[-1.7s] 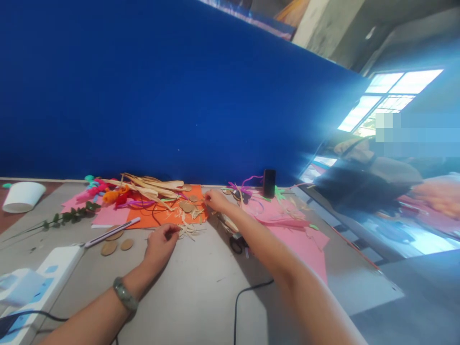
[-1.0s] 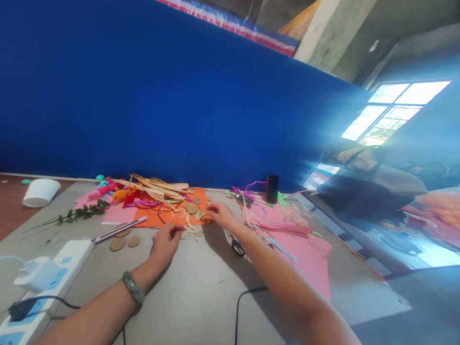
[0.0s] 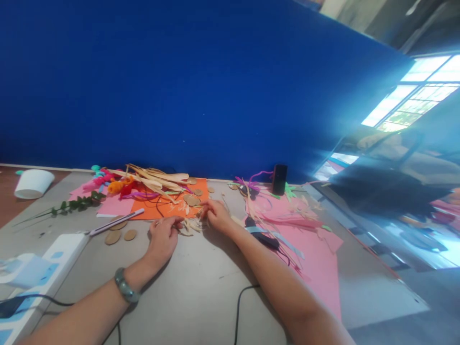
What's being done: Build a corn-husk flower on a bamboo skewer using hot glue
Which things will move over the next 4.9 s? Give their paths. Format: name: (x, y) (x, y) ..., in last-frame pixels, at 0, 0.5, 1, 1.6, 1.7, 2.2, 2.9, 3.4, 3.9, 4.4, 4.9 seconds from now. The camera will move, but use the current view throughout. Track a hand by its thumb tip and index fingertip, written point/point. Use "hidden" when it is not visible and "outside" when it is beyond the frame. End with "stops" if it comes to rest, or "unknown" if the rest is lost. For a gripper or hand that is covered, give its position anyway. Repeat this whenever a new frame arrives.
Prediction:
left hand: (171, 230)/(182, 220) (176, 233)/(188, 222) (170, 225)/(180, 216) (170, 230)/(182, 220) (170, 231)/(182, 221) (168, 219)/(172, 208) (185, 237)/(190, 231) (187, 241)/(194, 237) (189, 241)/(194, 235) (186, 238)/(192, 236) (186, 239)/(191, 236)
right hand: (211, 213)/(199, 207) (214, 213)/(201, 204) (201, 224)/(194, 226) (200, 226)/(194, 227) (201, 227)/(196, 231) (200, 225)/(197, 227) (216, 212)/(213, 213) (230, 198)/(227, 194) (218, 188)/(221, 185) (211, 224)/(210, 224) (225, 211)/(221, 209)

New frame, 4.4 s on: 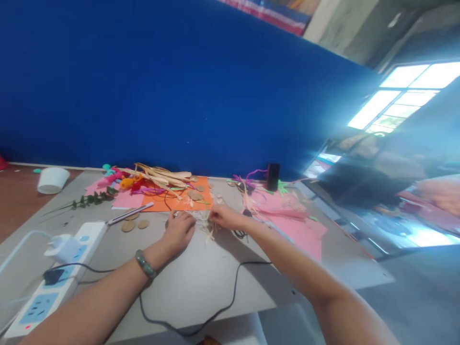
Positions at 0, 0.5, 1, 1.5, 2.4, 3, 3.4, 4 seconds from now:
thin corn-husk strip: hidden hidden hidden (202, 203) (200, 219) stops
left hand: (193, 226)/(197, 225) (192, 227)/(197, 225) (192, 225)/(198, 224) (192, 225)/(197, 224) (200, 215)/(198, 223) stops
right hand: (214, 215)/(212, 215) (226, 204)/(222, 203) (210, 205)/(209, 205) (207, 202)/(206, 203) (203, 228)/(204, 222) (213, 219)/(213, 222) (250, 214)/(248, 214) (248, 216)/(246, 216)

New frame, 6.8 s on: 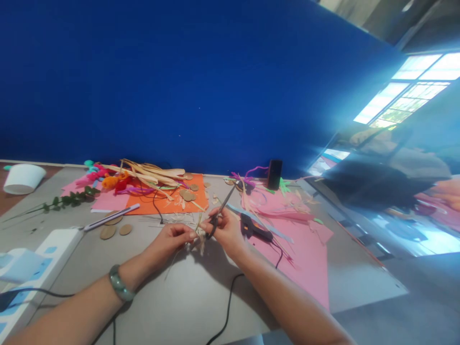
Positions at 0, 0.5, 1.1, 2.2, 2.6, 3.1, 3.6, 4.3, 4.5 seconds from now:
black-handled scissors: (218, 213) (213, 216) (213, 216) (212, 217) (213, 218) (214, 220) (212, 219) (240, 202) (237, 203)
thin corn-husk strip: (195, 235) (193, 239) (193, 244) (193, 233) (193, 232) (192, 245) (191, 248) (214, 216) (213, 218)
left hand: (197, 235)/(196, 240) (198, 234)/(197, 244) (199, 239)/(196, 245) (193, 228)/(189, 232) (193, 228)/(189, 232) (199, 238)/(194, 245) (198, 240)/(195, 248) (197, 240)/(192, 246) (195, 236)/(184, 243)
right hand: (202, 226)/(212, 216) (198, 232)/(207, 220) (199, 232)/(207, 219) (198, 231)/(207, 220) (196, 234)/(206, 221) (197, 235)/(207, 221) (196, 235)/(206, 221) (224, 208)/(235, 200) (221, 210)/(231, 202)

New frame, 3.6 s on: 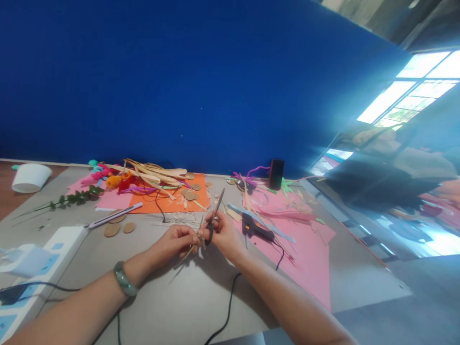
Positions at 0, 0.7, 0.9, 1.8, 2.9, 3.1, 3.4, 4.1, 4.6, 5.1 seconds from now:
black-handled scissors: (214, 218) (242, 201) (239, 203) (208, 224) (211, 224) (206, 227) (204, 230) stops
thin corn-husk strip: (193, 246) (216, 215) (214, 217) (195, 234) (182, 227) (182, 227) (183, 229) stops
left hand: (200, 238)/(197, 246) (199, 238)/(194, 244) (197, 235)/(186, 241) (194, 236)/(192, 235) (188, 217)/(184, 222) (188, 217)/(184, 223) (190, 219)/(186, 224) (190, 222)/(188, 224) (190, 221)/(187, 226) (190, 224)/(186, 228)
right hand: (198, 233)/(208, 219) (225, 207)/(236, 200) (223, 208)/(232, 201) (201, 239)/(203, 224) (205, 236)/(209, 225) (203, 247)/(208, 232) (200, 249)/(205, 236) (201, 250)/(206, 239) stops

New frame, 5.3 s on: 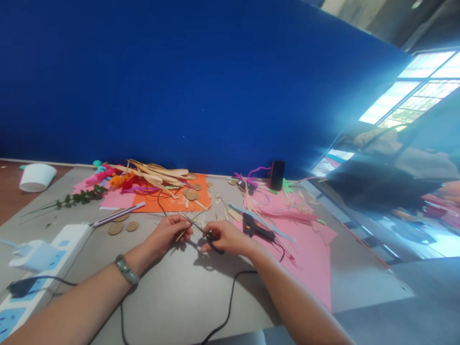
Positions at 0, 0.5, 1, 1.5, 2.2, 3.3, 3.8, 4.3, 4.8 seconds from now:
left hand: (192, 223)/(188, 227) (190, 221)/(188, 227) (189, 222)/(188, 226) (189, 222)/(187, 227) (189, 221)/(188, 226) (188, 220)/(188, 226) (189, 221)/(188, 226) (186, 215)/(188, 220) (192, 222)/(191, 220)

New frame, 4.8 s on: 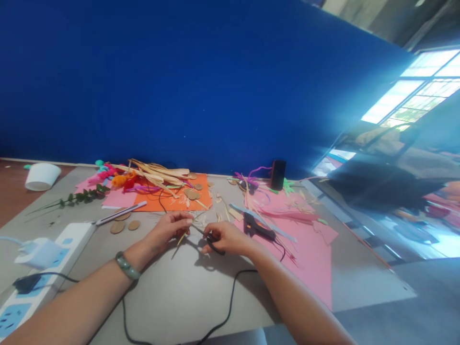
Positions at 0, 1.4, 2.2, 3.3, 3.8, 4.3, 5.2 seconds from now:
black-handled scissors: (205, 234) (207, 242) (207, 243) (178, 277) (224, 209) (218, 215) (215, 216)
thin corn-husk strip: (182, 238) (187, 243) (186, 243) (174, 227) (189, 223) (202, 234) (198, 228)
left hand: (193, 221)/(192, 219) (196, 229)/(190, 230) (196, 230)/(190, 230) (183, 210)/(177, 209) (192, 218)/(190, 221) (205, 236)/(201, 241) (199, 227)/(194, 232)
right hand: (202, 252)/(205, 242) (206, 259)/(210, 249) (209, 256)/(210, 249) (193, 283)/(185, 276) (221, 216)/(222, 211) (203, 228)/(211, 217) (201, 232)/(208, 220)

